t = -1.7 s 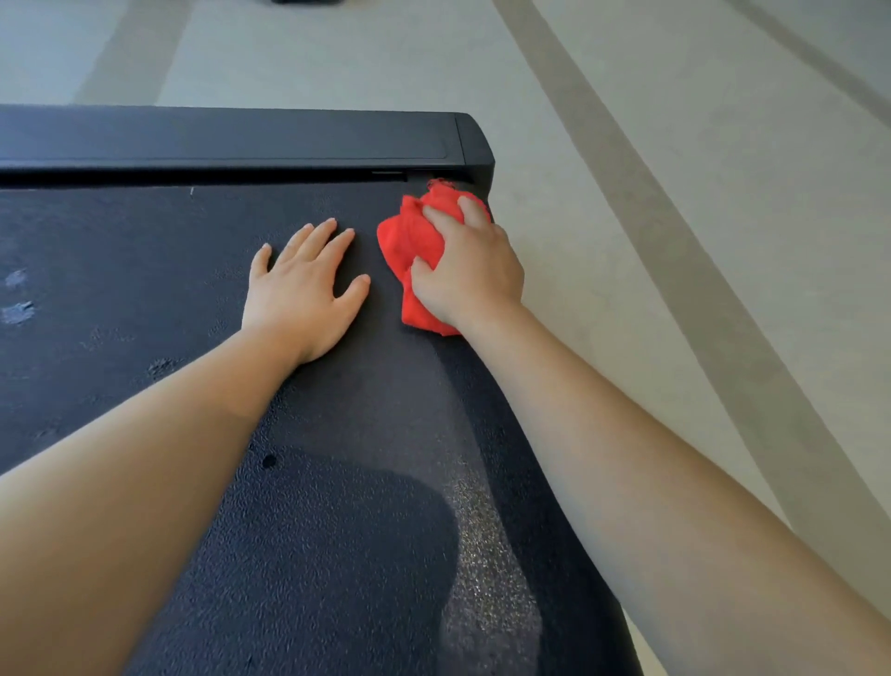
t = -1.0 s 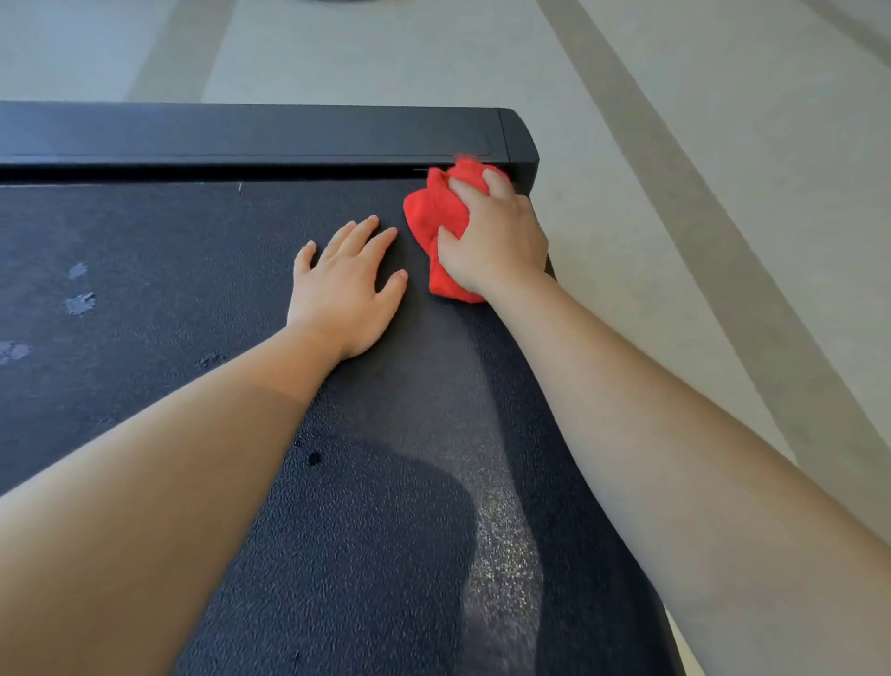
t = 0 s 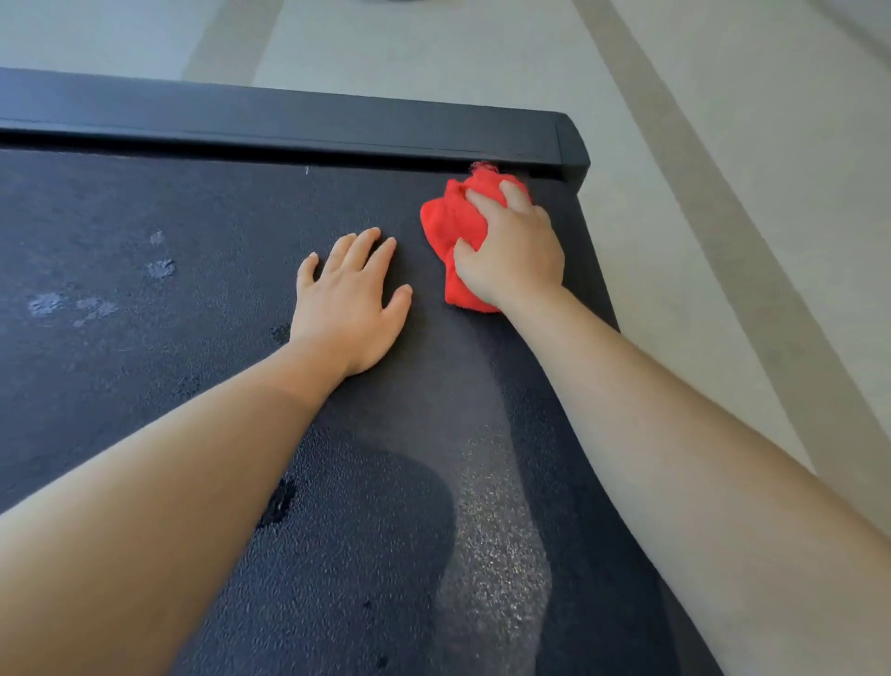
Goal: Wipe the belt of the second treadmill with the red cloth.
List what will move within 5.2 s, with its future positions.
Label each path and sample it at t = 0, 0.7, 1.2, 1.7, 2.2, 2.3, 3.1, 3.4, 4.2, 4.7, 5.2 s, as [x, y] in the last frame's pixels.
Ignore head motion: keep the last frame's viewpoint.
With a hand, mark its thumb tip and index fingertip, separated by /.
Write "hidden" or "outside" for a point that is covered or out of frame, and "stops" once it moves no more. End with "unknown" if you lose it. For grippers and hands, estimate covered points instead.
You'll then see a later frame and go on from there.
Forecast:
red cloth: [466, 233] [470, 429] [492, 487] [482, 635] outside outside [414, 246] [411, 201] [278, 493] [319, 319] [345, 205]
left hand: [402, 284]/[389, 238] [375, 486]/[383, 402] [379, 513]/[379, 428] [376, 505]/[375, 423] [355, 509]/[365, 432] [344, 495]/[360, 421] [343, 290]/[332, 248] [342, 289]/[334, 248] [232, 380]/[251, 322] [212, 309]/[230, 267] [253, 268]/[263, 226]
right hand: [461, 239]/[469, 187] [464, 441]/[475, 363] [477, 513]/[493, 426] [466, 653]/[492, 545] outside/[423, 628] outside/[420, 587] [406, 247]/[422, 195] [405, 202]/[420, 155] [262, 510]/[295, 416] [304, 326]/[331, 264] [334, 201]/[356, 155]

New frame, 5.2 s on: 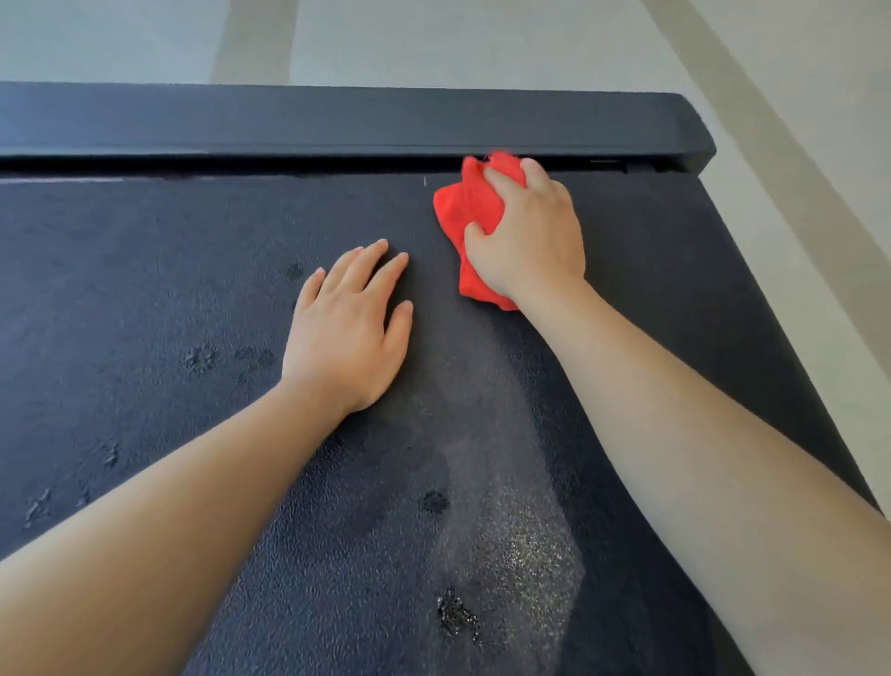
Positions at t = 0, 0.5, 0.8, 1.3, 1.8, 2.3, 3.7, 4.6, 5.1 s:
red cloth: [480, 219] [479, 294] [454, 534] [400, 471] outside [408, 651] [377, 210] [231, 497] [234, 462]
left hand: [403, 299]/[401, 251] [403, 298]/[399, 251] [351, 454]/[356, 386] [280, 624]/[304, 516] [287, 599]/[287, 505] [257, 641]/[262, 538] [298, 307]/[289, 255] [147, 485]/[166, 402] [96, 550]/[119, 462]
right hand: [474, 217]/[489, 162] [470, 304]/[483, 236] [436, 563]/[452, 458] [390, 493]/[398, 401] outside outside/[401, 563] [366, 216]/[378, 153] [208, 510]/[247, 419] [210, 487]/[236, 392]

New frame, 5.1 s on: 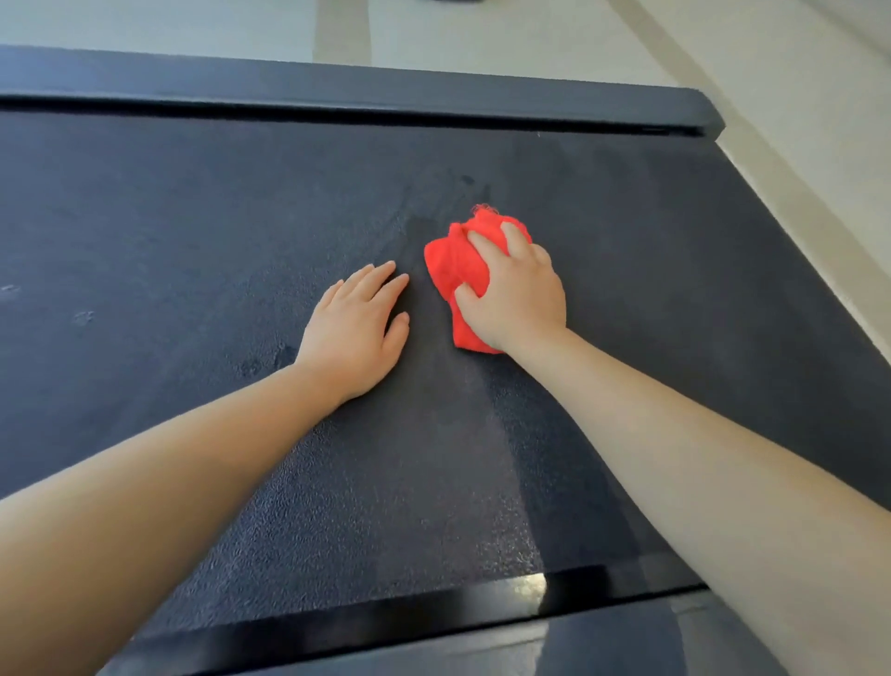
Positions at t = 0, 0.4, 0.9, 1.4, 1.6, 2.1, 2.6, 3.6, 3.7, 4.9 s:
red cloth: [471, 273] [482, 389] [466, 331] [473, 450] [458, 399] [441, 233] [459, 148] [386, 332] [368, 358] [396, 173]
left hand: [402, 313]/[402, 270] [401, 335]/[397, 291] [402, 336]/[399, 291] [389, 368]/[390, 317] [384, 359]/[388, 308] [400, 237]/[398, 200] [394, 204]/[390, 174] [308, 303]/[313, 261] [290, 324]/[295, 278] [326, 201]/[317, 169]
right hand: [462, 284]/[471, 231] [470, 403]/[478, 329] [455, 346]/[462, 285] [461, 473]/[467, 389] [447, 414]/[453, 341] [430, 234]/[447, 188] [451, 146]/[468, 111] [370, 344]/[387, 276] [352, 369]/[367, 295] [387, 169]/[404, 130]

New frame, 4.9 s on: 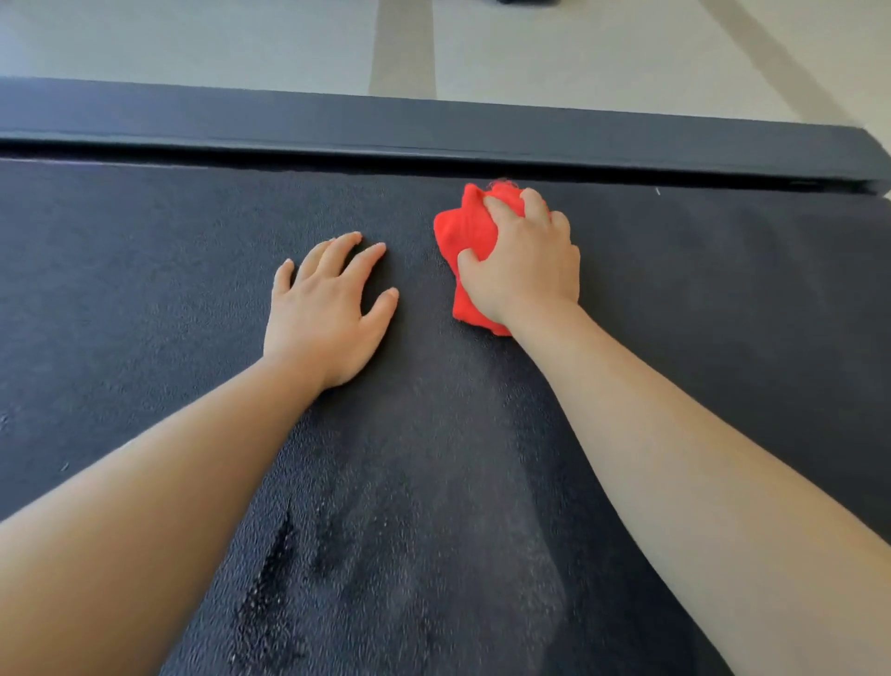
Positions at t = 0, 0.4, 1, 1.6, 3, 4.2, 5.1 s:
red cloth: [477, 247] [480, 202] [430, 509] [374, 564] [386, 333] [340, 358] [197, 587]
left hand: [390, 288]/[380, 242] [390, 288]/[380, 241] [319, 445]/[325, 371] [234, 632]/[251, 515] [297, 326]/[297, 269] [250, 375]/[263, 314] [62, 595]/[108, 505]
right hand: [469, 245]/[492, 192] [469, 203]/[488, 155] [408, 529]/[418, 424] [354, 595]/[365, 481] [371, 338]/[401, 269] [321, 370]/[349, 297] [168, 615]/[208, 500]

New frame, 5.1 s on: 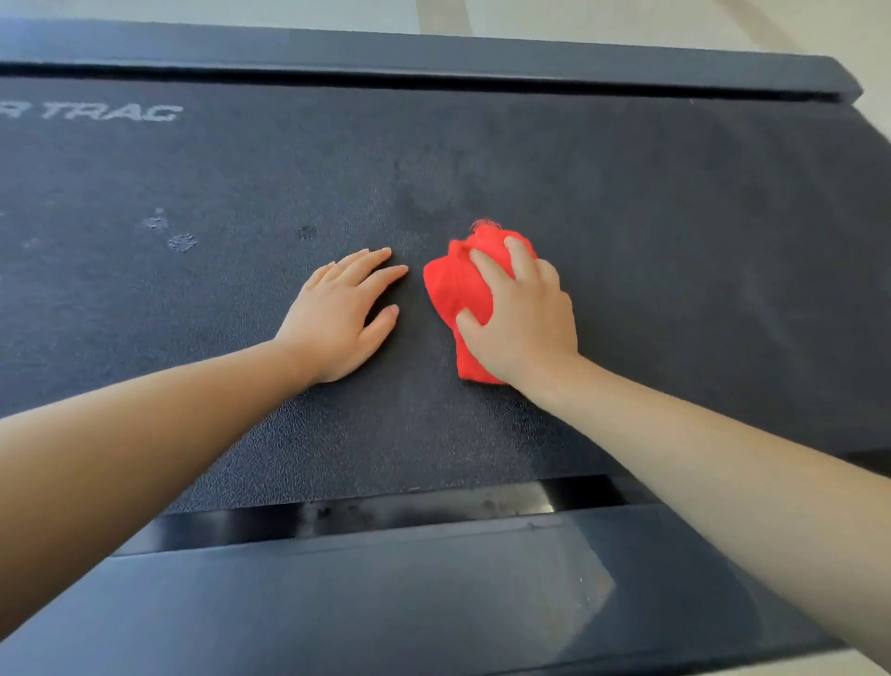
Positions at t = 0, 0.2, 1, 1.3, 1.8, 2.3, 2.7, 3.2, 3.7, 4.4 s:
red cloth: [472, 297] [474, 377] [432, 203] [439, 144] [439, 121] [406, 271] [394, 191] [388, 112] [380, 229] [356, 283]
left hand: [393, 306]/[402, 265] [394, 307]/[401, 263] [368, 208]/[362, 172] [381, 180]/[373, 145] [381, 182]/[374, 148] [339, 217]/[339, 183] [329, 192]/[324, 158] [329, 188]/[328, 153] [323, 196]/[320, 164] [274, 282]/[280, 241]
right hand: [462, 308]/[473, 248] [465, 397]/[470, 321] [423, 206]/[440, 158] [432, 142]/[448, 103] [430, 122]/[444, 87] [392, 278]/[402, 217] [383, 193]/[396, 146] [379, 108]/[392, 72] [368, 235]/[375, 180] [348, 297]/[353, 236]

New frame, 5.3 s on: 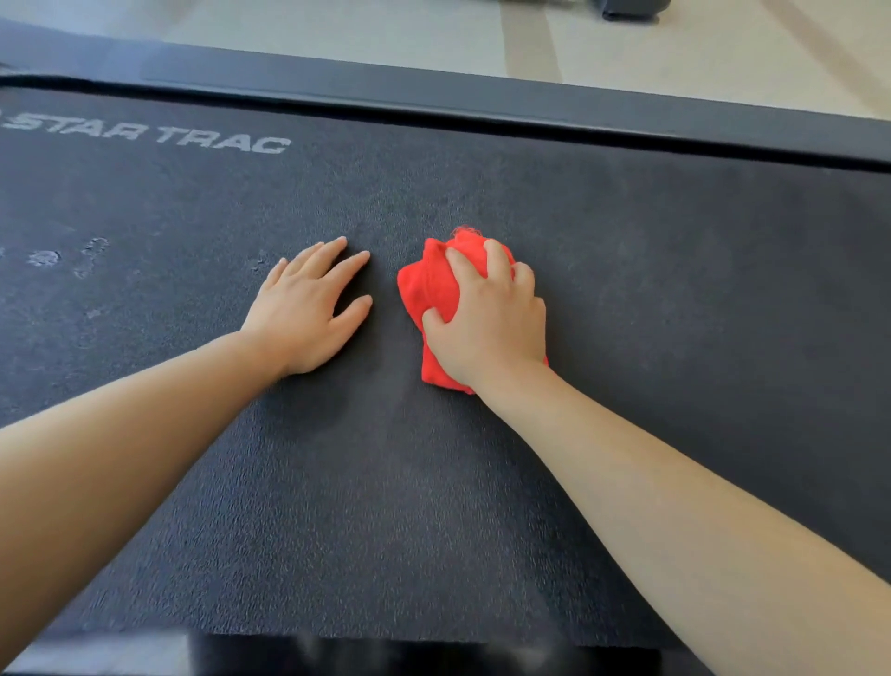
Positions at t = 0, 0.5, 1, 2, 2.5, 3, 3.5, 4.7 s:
red cloth: [441, 300] [437, 176] [439, 203] [408, 186] [372, 476] [343, 327] [295, 459] [360, 141]
left hand: [365, 295]/[363, 247] [380, 215]/[380, 179] [379, 214]/[380, 181] [344, 238]/[353, 205] [313, 320]/[324, 273] [237, 358]/[259, 306] [238, 354]/[256, 302] [266, 213]/[265, 174]
right hand: [430, 305]/[452, 246] [431, 175]/[448, 134] [429, 207]/[448, 158] [399, 190]/[413, 150] [360, 508]/[382, 414] [330, 338]/[354, 273] [281, 479]/[305, 387] [350, 140]/[369, 103]

